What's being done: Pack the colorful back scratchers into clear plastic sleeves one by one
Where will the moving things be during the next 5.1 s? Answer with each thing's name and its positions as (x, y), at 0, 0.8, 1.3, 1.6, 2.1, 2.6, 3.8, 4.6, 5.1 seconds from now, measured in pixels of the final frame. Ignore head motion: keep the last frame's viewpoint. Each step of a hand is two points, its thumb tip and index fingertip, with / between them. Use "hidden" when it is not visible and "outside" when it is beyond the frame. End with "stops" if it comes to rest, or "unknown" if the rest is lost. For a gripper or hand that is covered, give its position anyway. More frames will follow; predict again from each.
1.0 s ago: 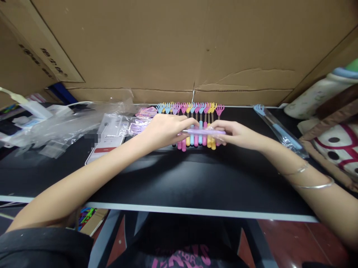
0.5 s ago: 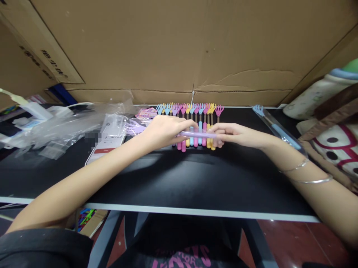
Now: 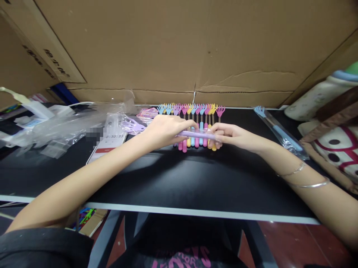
purple back scratcher: (182, 133) (182, 135) (182, 134) (182, 136) (183, 128) (187, 131) (189, 139) (187, 142) (188, 136)
left hand: (185, 135)/(192, 128) (186, 135)/(189, 124) (185, 135)/(188, 125) (189, 145)/(190, 127) (190, 130)/(189, 121) (186, 125)/(186, 125) (180, 155)/(190, 143) (190, 177)/(180, 165) (187, 160)/(181, 162)
right hand: (213, 137)/(207, 136) (209, 130)/(211, 132) (208, 131)/(213, 131) (208, 128)/(215, 128) (211, 128)/(217, 126) (205, 141)/(204, 145) (188, 172)/(191, 171) (189, 169)/(195, 168) (191, 161)/(195, 163)

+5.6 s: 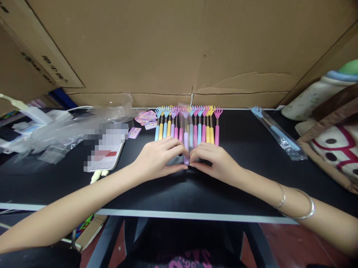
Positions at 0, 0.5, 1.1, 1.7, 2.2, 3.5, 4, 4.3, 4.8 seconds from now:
purple back scratcher: (186, 138) (186, 138) (182, 139) (182, 140) (182, 140) (187, 139) (190, 139) (190, 140) (192, 133)
clear plastic sleeve: (185, 134) (185, 135) (184, 133) (184, 131) (184, 130) (191, 129) (193, 131) (193, 130) (199, 115)
left hand: (188, 165)/(184, 157) (184, 159)/(184, 156) (182, 163)/(180, 159) (188, 159)/(180, 161) (184, 154)/(180, 158) (186, 146)/(180, 151) (191, 148)/(182, 144) (194, 146)/(185, 145) (196, 151)/(185, 142)
right hand: (190, 162)/(193, 166) (189, 164)/(193, 166) (189, 162)/(193, 167) (191, 156)/(194, 158) (190, 159)/(191, 156) (192, 148)/(204, 145) (193, 148)/(196, 147) stops

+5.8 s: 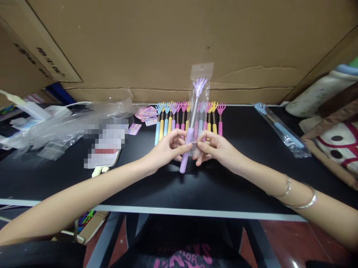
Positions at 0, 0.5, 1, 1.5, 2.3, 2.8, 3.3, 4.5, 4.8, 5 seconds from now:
purple back scratcher: (191, 127) (191, 127) (192, 128) (183, 129) (177, 129) (177, 130) (177, 122) (282, 129) (273, 133) (269, 133)
clear plastic sleeve: (199, 109) (196, 108) (198, 111) (184, 116) (169, 113) (168, 113) (151, 101) (269, 123) (263, 124) (263, 127)
left hand: (197, 146)/(190, 140) (197, 142)/(189, 139) (197, 143)/(192, 137) (193, 140)/(185, 136) (190, 135)/(185, 133) (192, 136)/(187, 131) (192, 148)/(189, 133) (184, 152)/(185, 156) stops
right hand: (196, 144)/(200, 145) (197, 143)/(201, 145) (198, 141)/(201, 146) (198, 138)/(198, 134) (195, 150)/(185, 138) (193, 153)/(189, 137) (202, 142)/(201, 138) (308, 146)/(320, 148) (289, 148)/(298, 151) (282, 147)/(291, 149)

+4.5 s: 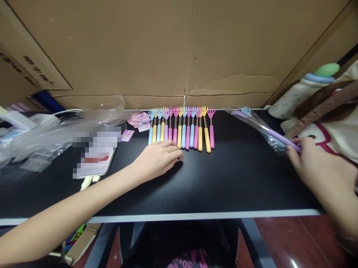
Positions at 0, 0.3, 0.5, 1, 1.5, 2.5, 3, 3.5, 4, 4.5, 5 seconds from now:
purple back scratcher: (266, 130) (258, 134) (255, 134) (255, 134) (256, 135) (258, 138) (260, 135) (253, 131) (246, 127) (246, 126) (257, 136)
clear plastic sleeve: (255, 125) (249, 126) (250, 129) (249, 127) (249, 128) (246, 126) (255, 134) (250, 130) (244, 127) (245, 126) (255, 133)
right hand: (288, 145)/(299, 146) (273, 148)/(281, 150) (267, 147)/(275, 148) (264, 147)/(271, 152) (264, 144)/(275, 153) (249, 129)/(254, 129) (253, 128)/(252, 123) unknown

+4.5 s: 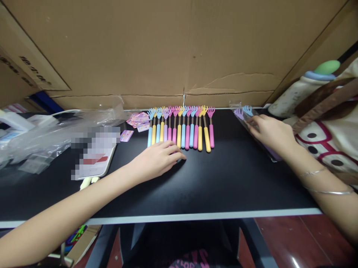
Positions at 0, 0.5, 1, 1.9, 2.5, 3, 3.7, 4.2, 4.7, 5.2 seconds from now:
purple back scratcher: (246, 125) (257, 134) stops
clear plastic sleeve: (244, 125) (255, 132) stops
clear plastic sleeve: hidden hidden hidden hidden hidden (91, 122) (96, 120) (103, 78) (181, 134) (181, 152)
left hand: (176, 160)/(182, 159) (176, 160)/(182, 159) (176, 161)/(182, 159) (177, 161)/(182, 159) (162, 135)/(167, 133) (95, 121)/(106, 117) (105, 119)/(106, 118) (102, 86)/(103, 87) (180, 128)/(174, 132) (192, 149)/(187, 146)
right hand: (249, 126)/(249, 125) (198, 151)/(199, 154) (195, 162)/(195, 164) (192, 164)/(190, 165) (192, 164)/(190, 165) (195, 160)/(190, 164) (194, 161)/(189, 165) (194, 162)/(188, 165) (212, 138)/(205, 138) (202, 144)/(203, 148)

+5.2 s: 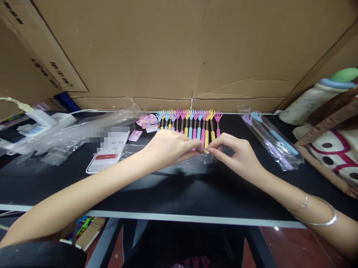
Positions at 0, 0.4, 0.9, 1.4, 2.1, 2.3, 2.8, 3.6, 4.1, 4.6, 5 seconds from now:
clear plastic sleeve: (187, 154) (191, 134) (196, 127) (194, 128) (196, 118) (195, 117) (163, 90) (189, 141) (191, 148) (186, 160) (185, 160)
left hand: (199, 152)/(194, 149) (171, 135)/(168, 134) (156, 118)/(154, 120) (156, 118)/(153, 115) (152, 115)/(150, 110) (151, 114)/(148, 109) (119, 92)/(117, 90) (180, 165)/(180, 159) (180, 185)/(190, 161) (175, 164)/(188, 144) (176, 161)/(189, 147)
right hand: (209, 148)/(209, 152) (230, 124)/(232, 127) (233, 121)/(235, 125) (228, 126)/(230, 126) (238, 120)/(243, 114) (237, 122)/(242, 115) (231, 125)/(235, 119) (199, 174)/(188, 153) (199, 170)/(194, 163) (203, 185)/(201, 171) (198, 180)/(198, 174)

